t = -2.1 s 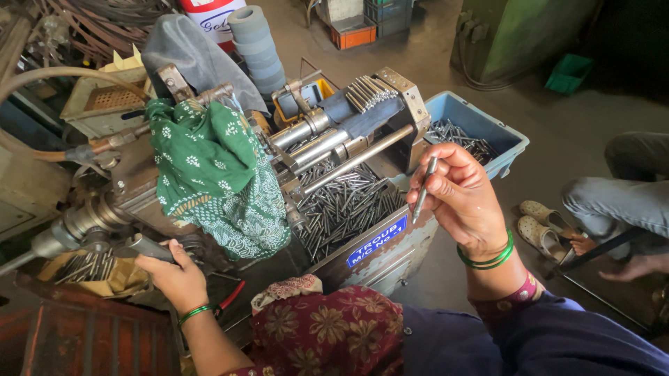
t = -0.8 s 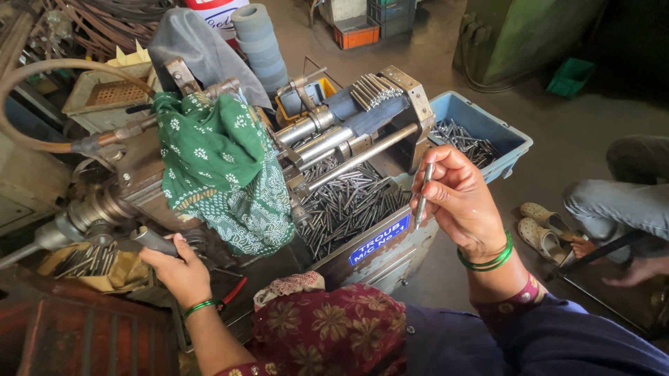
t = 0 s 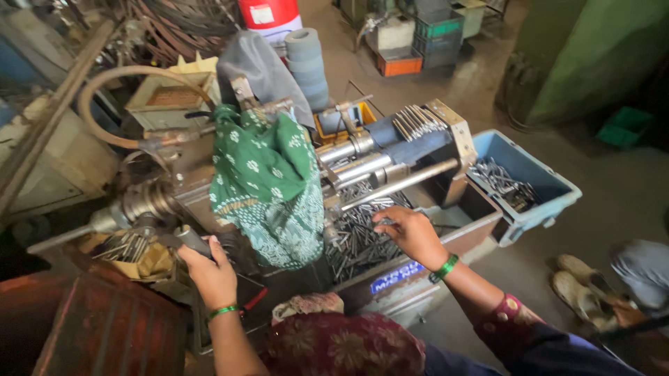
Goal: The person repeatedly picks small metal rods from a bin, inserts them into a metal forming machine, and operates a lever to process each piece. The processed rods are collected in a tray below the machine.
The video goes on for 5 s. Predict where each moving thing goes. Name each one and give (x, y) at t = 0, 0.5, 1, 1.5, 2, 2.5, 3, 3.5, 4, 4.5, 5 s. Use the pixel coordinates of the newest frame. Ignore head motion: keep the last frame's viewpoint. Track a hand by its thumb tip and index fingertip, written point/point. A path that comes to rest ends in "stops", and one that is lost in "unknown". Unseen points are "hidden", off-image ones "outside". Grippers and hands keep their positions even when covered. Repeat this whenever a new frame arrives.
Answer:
small steel rod: hidden hidden hidden (398, 143) (397, 178) (415, 200) (329, 154) (306, 155) stops
left hand: (213, 238)/(195, 237) (214, 241)/(196, 244) (213, 243)/(198, 248) (216, 242)/(199, 244) (214, 243)/(196, 243) (215, 244)/(198, 248) stops
right hand: (377, 230)/(377, 219) (401, 137)/(402, 129) (396, 135)/(400, 124) (388, 139)/(388, 136) (409, 180)/(397, 165) (418, 202)/(413, 196) (328, 155)/(323, 155) (308, 146)/(318, 159) stops

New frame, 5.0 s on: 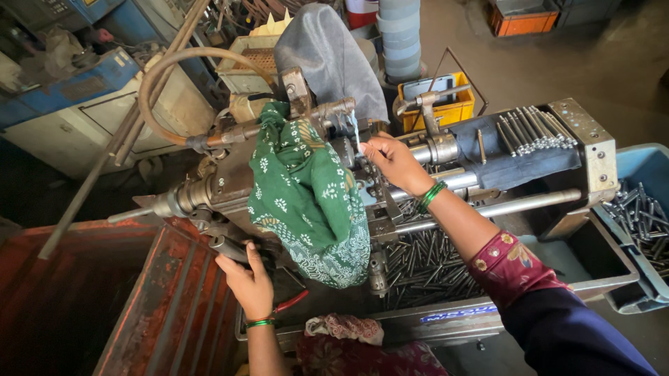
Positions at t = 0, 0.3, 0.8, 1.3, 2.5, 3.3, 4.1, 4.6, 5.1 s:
small steel rod: (361, 155) (364, 155) (395, 142) (367, 154) hidden hidden hidden hidden hidden
right hand: (361, 148)/(379, 159) (369, 147)/(382, 162) (412, 133)/(405, 140) (383, 143)/(373, 142) (389, 166)/(366, 151) (385, 166)/(365, 155) (384, 167)/(363, 155) (385, 166)/(368, 155) (389, 167)/(372, 154)

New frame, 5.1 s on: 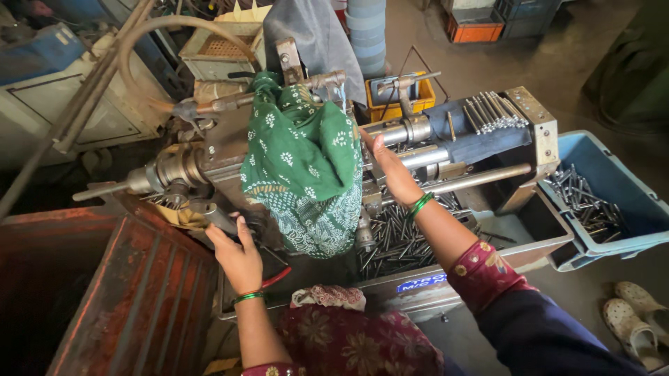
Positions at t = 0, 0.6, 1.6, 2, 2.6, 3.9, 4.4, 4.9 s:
left hand: (241, 220)/(223, 217) (242, 219)/(226, 216) (242, 218)/(227, 215) (241, 220)/(220, 213) (243, 218)/(221, 210) (255, 220)/(230, 219) stops
right hand: (379, 139)/(360, 131) (449, 130)/(457, 122) (480, 92)/(488, 86) (482, 96)/(491, 92) (451, 173)/(461, 175) (419, 238)/(423, 231) stops

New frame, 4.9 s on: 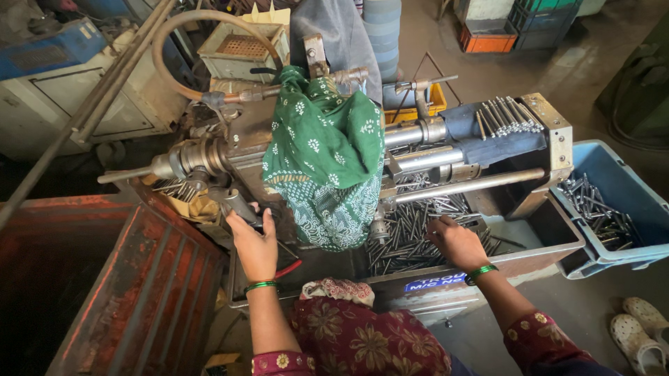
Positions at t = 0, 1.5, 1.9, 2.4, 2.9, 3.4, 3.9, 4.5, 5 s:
small steel rod: hidden hidden hidden hidden hidden (411, 145) (363, 130) (362, 132) (393, 123)
right hand: (428, 237)/(432, 231) (427, 237)/(430, 232) (426, 237)/(429, 231) (426, 238)/(429, 232) (430, 231)/(429, 222) (400, 144)/(402, 141) (366, 123)/(371, 137) (364, 125)/(373, 138) (410, 112)/(402, 112)

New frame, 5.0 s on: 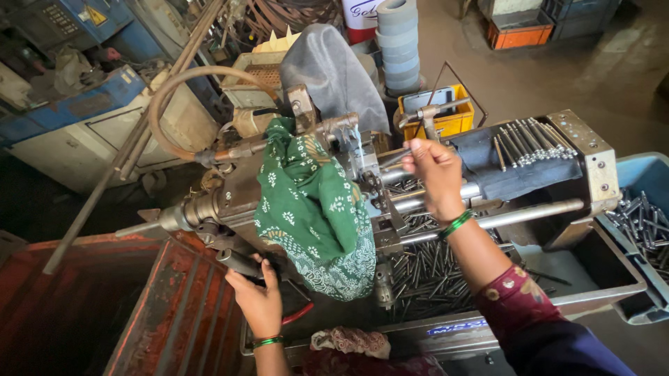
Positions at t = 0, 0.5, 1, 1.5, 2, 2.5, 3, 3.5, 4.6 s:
small steel rod: (397, 158) (376, 162) hidden hidden hidden hidden hidden hidden hidden
right hand: (415, 145)/(408, 145) (393, 153)/(386, 153) (395, 162)/(370, 156) (400, 175)/(374, 164) stops

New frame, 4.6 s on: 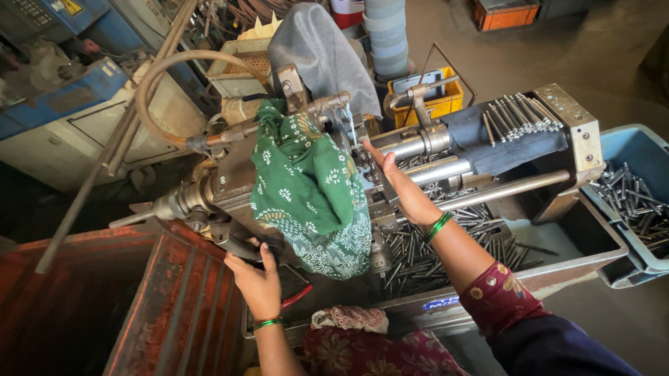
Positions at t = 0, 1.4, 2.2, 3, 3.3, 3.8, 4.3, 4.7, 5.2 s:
right hand: (391, 155)/(364, 145) (389, 156)/(362, 146) (390, 155)/(363, 146) (413, 141)/(404, 125) (512, 86)/(516, 76) (517, 93)/(521, 92) (519, 88)/(531, 90) (524, 89)/(539, 89) (417, 261)/(424, 249)

